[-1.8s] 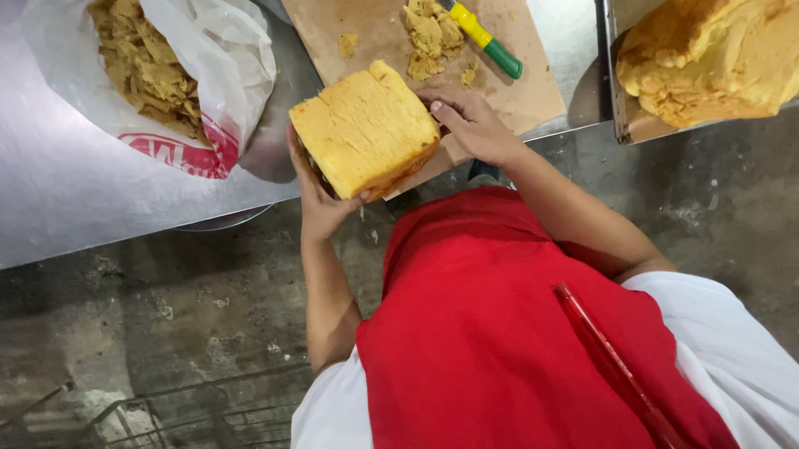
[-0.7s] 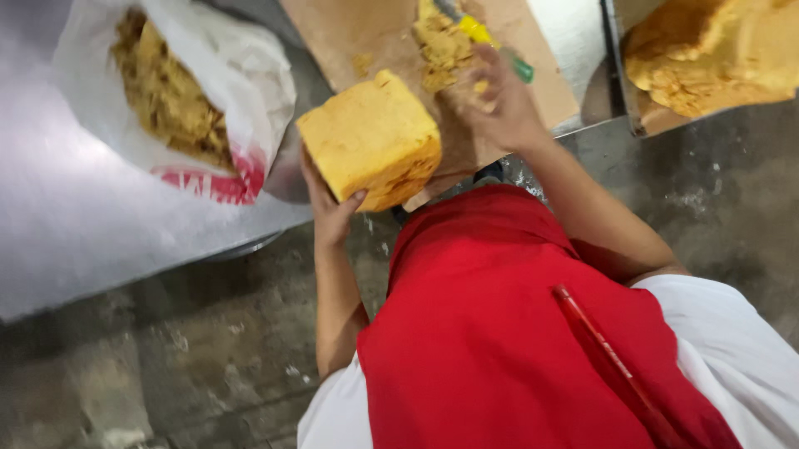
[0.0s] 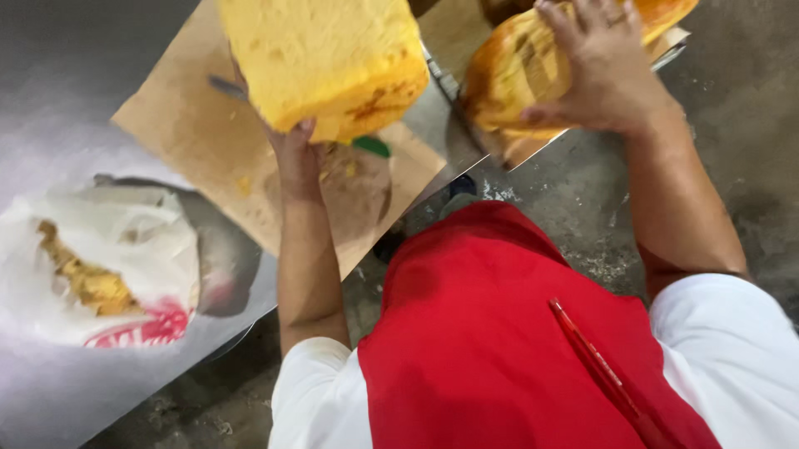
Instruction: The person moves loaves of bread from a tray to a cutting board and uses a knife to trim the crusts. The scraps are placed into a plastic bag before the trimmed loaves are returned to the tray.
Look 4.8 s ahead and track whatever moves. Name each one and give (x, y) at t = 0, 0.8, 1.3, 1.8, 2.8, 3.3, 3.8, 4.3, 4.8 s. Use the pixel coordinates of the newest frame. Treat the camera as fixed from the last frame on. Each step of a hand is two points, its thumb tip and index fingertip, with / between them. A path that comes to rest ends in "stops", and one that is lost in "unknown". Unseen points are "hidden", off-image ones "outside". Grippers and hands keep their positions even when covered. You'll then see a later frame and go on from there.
trimmed yellow bread loaf: (325, 60) (422, 22) (424, 20) (416, 40) (426, 6) (455, 3) stops
yellow bread loaf with rounded top: hidden hidden hidden hidden hidden outside outside (254, 169) (275, 233)
golden bread loaf with torn side: (549, 65) (498, 98) (498, 98) (484, 78) (511, 83) stops
knife with yellow and green handle: (318, 130) (318, 130) (318, 130) (318, 130) (318, 130) (318, 130) (318, 130) (318, 130) (331, 91)
left hand: (314, 124)/(271, 84) (406, 42)/outside (410, 49)/(358, 12) (467, 147)/(418, 82) (435, 48)/(362, 10) outside outside (271, 203)/(276, 164) (266, 266)/(275, 225)
right hand: (523, 112)/(541, 9) (502, 16)/outside (470, 19)/outside (522, 138)/(483, 40) outside unknown

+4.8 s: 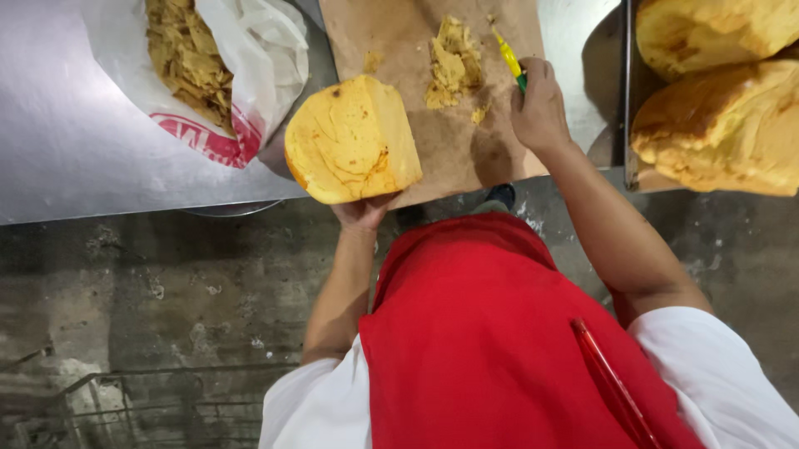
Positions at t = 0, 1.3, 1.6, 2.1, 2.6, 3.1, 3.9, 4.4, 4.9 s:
yellow bread loaf with rounded top: (352, 140) (399, 119) (386, 126) (389, 131) (392, 133) (394, 133) (394, 136) (415, 102) (420, 109)
knife with yellow and green handle: (504, 49) (493, 85) (489, 120) (493, 153) (485, 133) (478, 120) (489, 119) (474, 153) (533, 178)
left hand: (324, 163)/(355, 133) (328, 141)/(329, 116) (322, 123)/(326, 101) (353, 122)/(342, 97) (359, 126)/(352, 100) (363, 127)/(355, 101) (386, 201)/(346, 109) (430, 153)/(352, 95) (433, 157)/(362, 101)
right hand: (514, 88)/(519, 62) (506, 126)/(512, 109) (504, 149)/(509, 127) (507, 168)/(507, 142) (501, 152)/(502, 127) (506, 142)/(508, 119) (500, 133)/(495, 127) (497, 171)/(501, 151) (544, 194)/(553, 175)

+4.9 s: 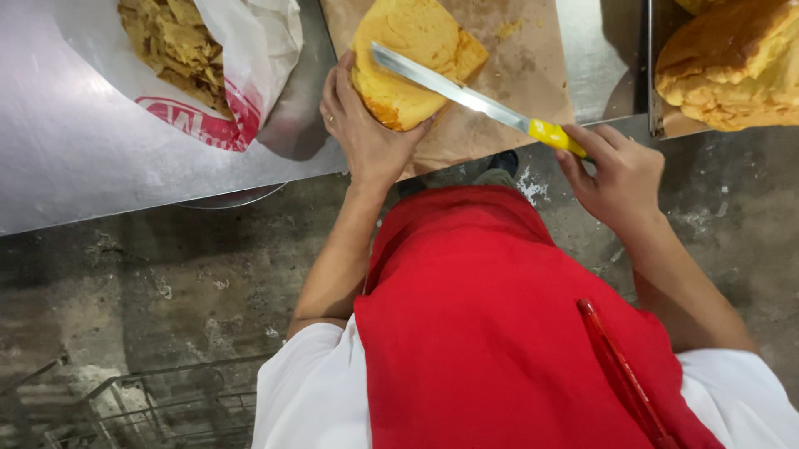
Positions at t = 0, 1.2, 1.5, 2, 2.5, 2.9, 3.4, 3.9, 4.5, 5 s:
yellow bread loaf with rounded top: (412, 60) (417, 61) (415, 64) (420, 63) (413, 61) (414, 67) (416, 69) (412, 62) (427, 115) (434, 90)
knife with yellow and green handle: (541, 130) (536, 106) (537, 96) (484, 15) outside outside outside (490, 20) (494, 3) (496, 77)
left hand: (430, 115)/(347, 55) (436, 114)/(354, 57) (433, 119)/(359, 61) (434, 129)/(354, 64) (422, 141)/(334, 64) (421, 140)/(339, 67) (423, 141)/(345, 69) (423, 139)/(335, 66) (354, 129)/(379, 126) (388, 82)/(363, 44)
right hand: (553, 147)/(563, 125) (560, 133)/(570, 113) (553, 119)/(563, 101) (501, 31)/(482, 44) (485, 28)/(473, 32) (466, 22)/(466, 20) outside (492, 68)/(490, 60) (494, 64)/(479, 52) (516, 99)/(524, 73)

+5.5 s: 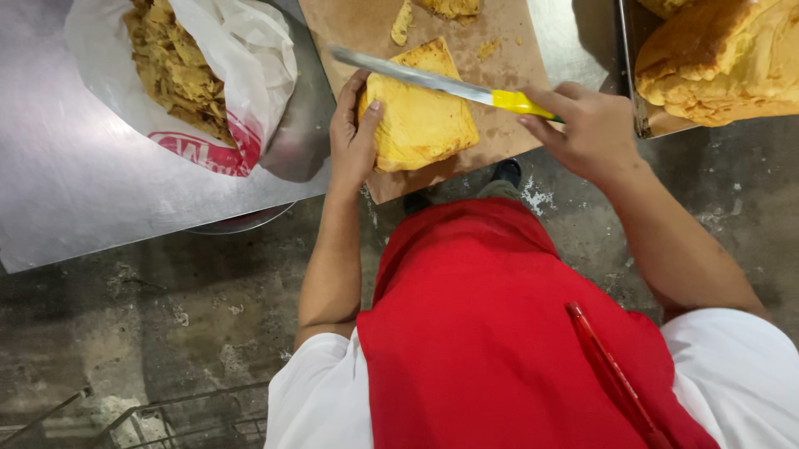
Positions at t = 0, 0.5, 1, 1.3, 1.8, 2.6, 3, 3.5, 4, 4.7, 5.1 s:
yellow bread loaf with rounded top: (418, 106) (419, 107) (419, 111) (420, 112) (415, 112) (422, 113) (419, 113) (420, 108) (421, 105) (417, 107) (401, 82)
knife with yellow and green handle: (503, 100) (520, 101) (527, 100) (511, 83) (473, 60) (498, 56) (457, 43) (488, 58) (487, 69) (480, 85) (467, 124)
left hand: (376, 103)/(366, 72) (379, 103)/(368, 72) (380, 106)/(374, 77) (381, 107)/(377, 77) (378, 110)/(375, 80) (386, 112)/(380, 82) (399, 65)/(394, 52) (382, 33)/(371, 12) (406, 76)/(402, 68) (424, 180)/(385, 96) (426, 133)/(348, 85)
right hand: (522, 119)/(528, 91) (530, 119)/(537, 95) (534, 114)/(543, 89) (529, 103)/(538, 78) (495, 81)/(500, 55) (513, 79)/(521, 58) (473, 61)/(465, 76) (495, 75)/(483, 82) (497, 88)/(484, 94) (496, 105)/(475, 105) (484, 142)/(488, 119)

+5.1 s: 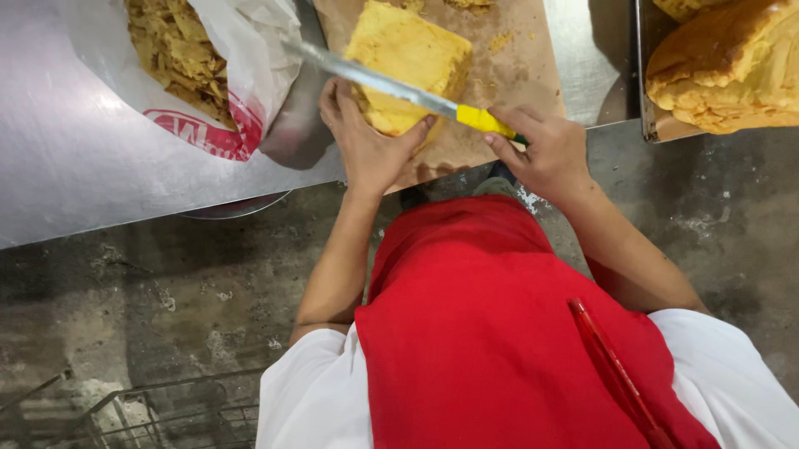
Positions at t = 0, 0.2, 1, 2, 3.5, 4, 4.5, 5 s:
yellow bread loaf with rounded top: (404, 69) (409, 72) (422, 74) (423, 79) (369, 120) (377, 115) (399, 105) (399, 106)
knife with yellow and green handle: (469, 116) (483, 121) (548, 132) (532, 95) hidden (454, 58) (459, 111) (390, 127)
left hand: (428, 123)/(351, 69) (430, 122)/(352, 66) (445, 129)/(374, 72) (445, 132)/(377, 76) (377, 178)/(289, 107) (385, 181)/(300, 120) (414, 169)/(336, 111) (413, 171)/(343, 116)
right hand: (486, 134)/(491, 112) (503, 143)/(510, 120) (562, 152)/(574, 130) (552, 123)/(566, 102) (470, 24)/(483, 15) (461, 85)/(452, 100) (457, 135)/(451, 123) (420, 147)/(427, 137)

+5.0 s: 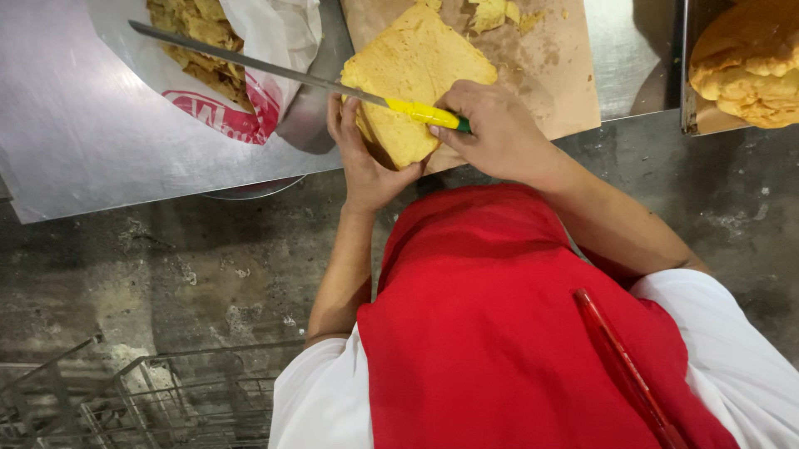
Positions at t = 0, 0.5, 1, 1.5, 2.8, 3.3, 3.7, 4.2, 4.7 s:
yellow bread loaf with rounded top: (412, 85) (395, 74) (444, 95) (445, 98) (385, 60) stops
knife with yellow and green handle: (402, 107) (534, 11) (482, 91) (482, 52) (451, 63) (442, 84) (459, 88) (456, 76) (477, 68)
left hand: (425, 154)/(353, 95) (402, 120)/(320, 63) (441, 172)/(403, 112) (445, 173)/(411, 114) (368, 83)/(316, 45) (362, 78)/(312, 48) (366, 79)/(314, 48) stops
right hand: (432, 130)/(441, 119) (525, 46)/(530, 40) (506, 108)/(509, 93) (480, 78)/(480, 64) (470, 89)/(472, 77) (456, 103)/(464, 84) (473, 108)/(481, 89) (475, 100)/(486, 82) (495, 94)/(507, 73)

